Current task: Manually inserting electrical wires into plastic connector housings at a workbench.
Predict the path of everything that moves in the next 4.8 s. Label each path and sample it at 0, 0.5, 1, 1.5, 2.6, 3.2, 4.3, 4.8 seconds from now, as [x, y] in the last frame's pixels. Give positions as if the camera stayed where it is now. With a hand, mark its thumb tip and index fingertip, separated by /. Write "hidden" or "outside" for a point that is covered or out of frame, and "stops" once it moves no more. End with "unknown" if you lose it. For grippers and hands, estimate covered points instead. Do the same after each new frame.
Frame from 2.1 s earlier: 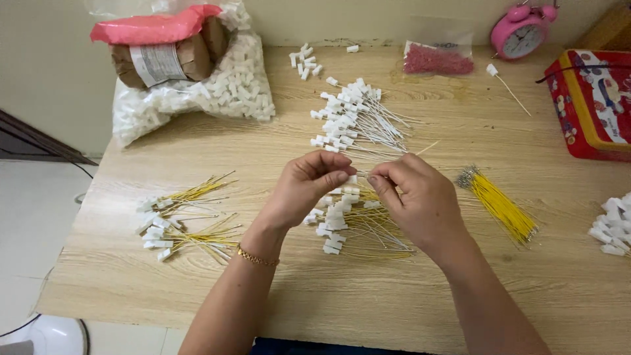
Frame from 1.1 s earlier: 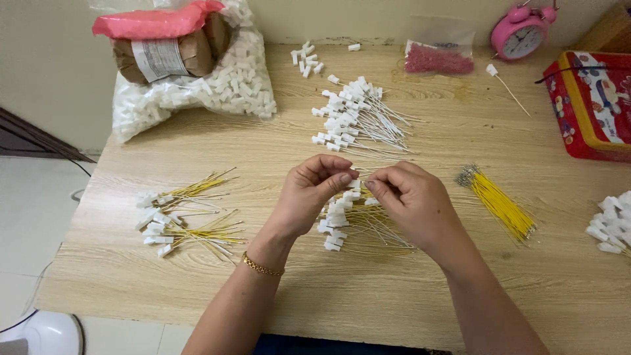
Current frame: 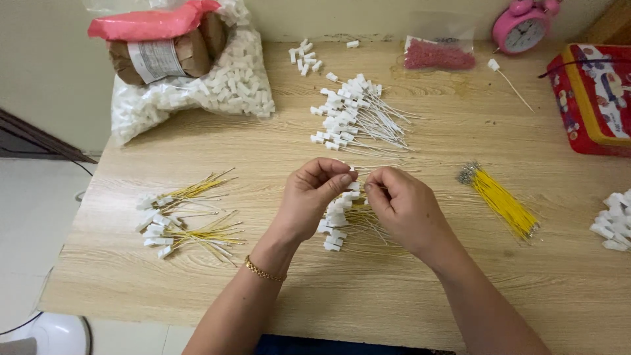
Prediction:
single yellow wire: [365, 183] [359, 196] hidden hidden hidden hidden hidden hidden
small bunch of yellow wires: hidden hidden hidden hidden [508, 157] [544, 164] [381, 155] hidden
left hand: [350, 176]/[347, 166] [343, 190]/[341, 176] [324, 185]/[326, 167] [326, 177]/[332, 167] [336, 187]/[340, 178] [331, 195]/[333, 197] [350, 162]/[355, 147] [364, 136]/[371, 130]
right hand: [369, 191]/[367, 192] [365, 203]/[361, 204] [403, 193]/[398, 189] [473, 178]/[483, 170] [505, 170]/[512, 160] [540, 159]/[540, 151] [371, 162]/[377, 159] unknown

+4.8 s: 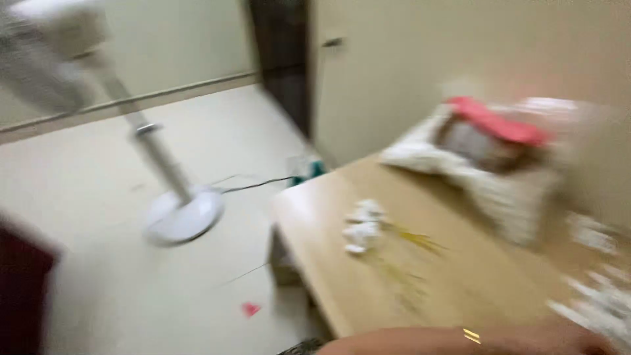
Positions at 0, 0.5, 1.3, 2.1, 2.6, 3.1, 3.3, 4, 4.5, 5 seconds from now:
small bunch of yellow wires: hidden hidden outside [582, 351] [616, 345] outside outside [565, 345] [567, 348] outside
white connector with white wire: hidden hidden [539, 332] [543, 335] [521, 320] [483, 329] [483, 329] hidden hidden hidden

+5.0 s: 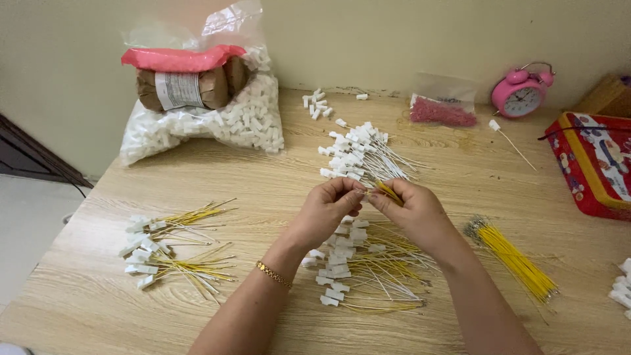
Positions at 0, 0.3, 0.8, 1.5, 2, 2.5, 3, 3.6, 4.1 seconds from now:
small bunch of yellow wires: [388, 191] [387, 189] [396, 186] [394, 183] [389, 183] [385, 186] [408, 164] [390, 187] [390, 190]
white connector with white wire: [362, 195] [363, 194] [358, 188] [360, 187] [362, 188] [366, 192] [345, 214] [345, 214] hidden
white connector with white wire: hidden hidden hidden hidden hidden hidden [353, 188] [351, 194] [365, 194]
left hand: [361, 192]/[363, 191] [361, 192]/[363, 193] [349, 182]/[355, 180] [350, 180]/[356, 179] [352, 182]/[357, 179] [358, 186]/[363, 185] [348, 195]/[348, 193] [349, 199]/[348, 190] [365, 197]/[365, 188]
right hand: [374, 198]/[374, 203] [375, 194]/[374, 199] [381, 194]/[379, 194] [383, 187]/[379, 195] [384, 192]/[381, 196] [379, 197]/[377, 200] [408, 169]/[396, 175] [378, 193]/[377, 189] [376, 199]/[377, 193]

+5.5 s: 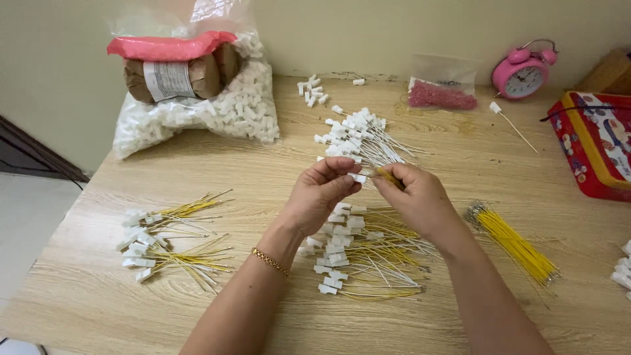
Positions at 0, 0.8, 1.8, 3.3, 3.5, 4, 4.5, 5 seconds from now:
small bunch of yellow wires: [388, 177] [408, 155] [388, 179] [386, 178] [385, 178] [375, 180] [373, 182] [402, 153]
white connector with white wire: [358, 177] [346, 200] hidden hidden hidden hidden hidden hidden
white connector with white wire: hidden hidden [356, 181] [358, 181] [356, 181] [354, 181] [356, 185] [349, 204]
left hand: [352, 178]/[351, 161] [342, 195]/[347, 183] [357, 180]/[359, 173] [352, 170]/[358, 174] [349, 170]/[355, 175] [347, 168]/[350, 176] [353, 173]/[353, 180] [353, 196]/[350, 197]
right hand: [378, 189]/[375, 188] [400, 160]/[390, 159] [376, 190]/[376, 185] [371, 189]/[373, 183] [372, 188]/[370, 182] [368, 184]/[372, 188] [370, 187]/[372, 190] [398, 163]/[390, 160]

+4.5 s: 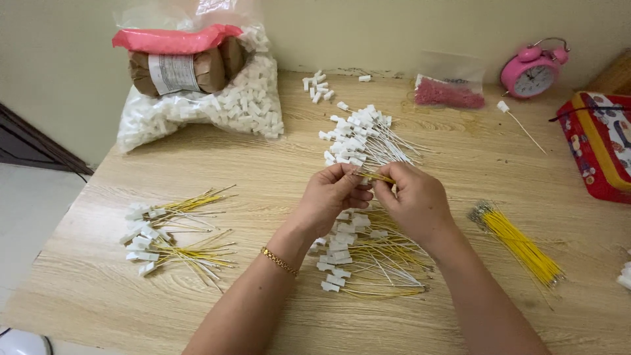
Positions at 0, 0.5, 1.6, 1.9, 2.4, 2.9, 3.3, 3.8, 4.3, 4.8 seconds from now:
small bunch of yellow wires: [380, 177] [410, 148] [408, 167] [402, 165] [392, 177] [392, 177] [392, 180] [390, 178] [383, 180] [419, 146]
white connector with white wire: [363, 180] [355, 199] [344, 188] [344, 188] hidden hidden hidden hidden hidden hidden
white connector with white wire: hidden hidden hidden [347, 168] [355, 176] [355, 178] [358, 180] [360, 181] [362, 182] [343, 189]
left hand: [359, 168]/[359, 176] [359, 191]/[356, 193] [339, 170]/[345, 172] [338, 174]/[345, 173] [345, 169]/[354, 165] [343, 167]/[355, 168] [346, 168]/[358, 171] [348, 169]/[360, 171] [351, 169]/[360, 173] [337, 175]/[340, 164]
right hand: [377, 182]/[379, 185] [406, 158]/[398, 156] [387, 171]/[385, 168] [390, 170]/[384, 169] [379, 181]/[381, 182] [375, 186]/[379, 184] [377, 189]/[377, 187] [377, 187]/[376, 185] [375, 186]/[374, 186] [415, 149]/[408, 146]

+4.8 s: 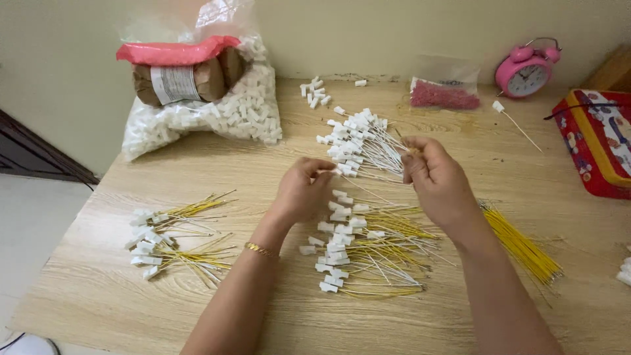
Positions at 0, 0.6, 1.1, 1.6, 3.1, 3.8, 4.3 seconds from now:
small bunch of yellow wires: [410, 150] [377, 173] [366, 184] [378, 178] [372, 179] [410, 151] [403, 167]
white connector with white wire: [337, 172] [352, 173] [358, 187] [355, 183] [358, 184] hidden hidden
left hand: [333, 180]/[336, 169] [348, 185]/[347, 174] [357, 187]/[358, 186] [347, 176]/[353, 177] [351, 177]/[354, 177] [349, 177]/[351, 168] [350, 179]/[352, 171]
right hand: [406, 153]/[400, 150] [379, 179]/[371, 180] [370, 192]/[365, 192] [374, 187]/[374, 186] [370, 187]/[367, 192] [401, 155]/[395, 148] [383, 176]/[381, 172]

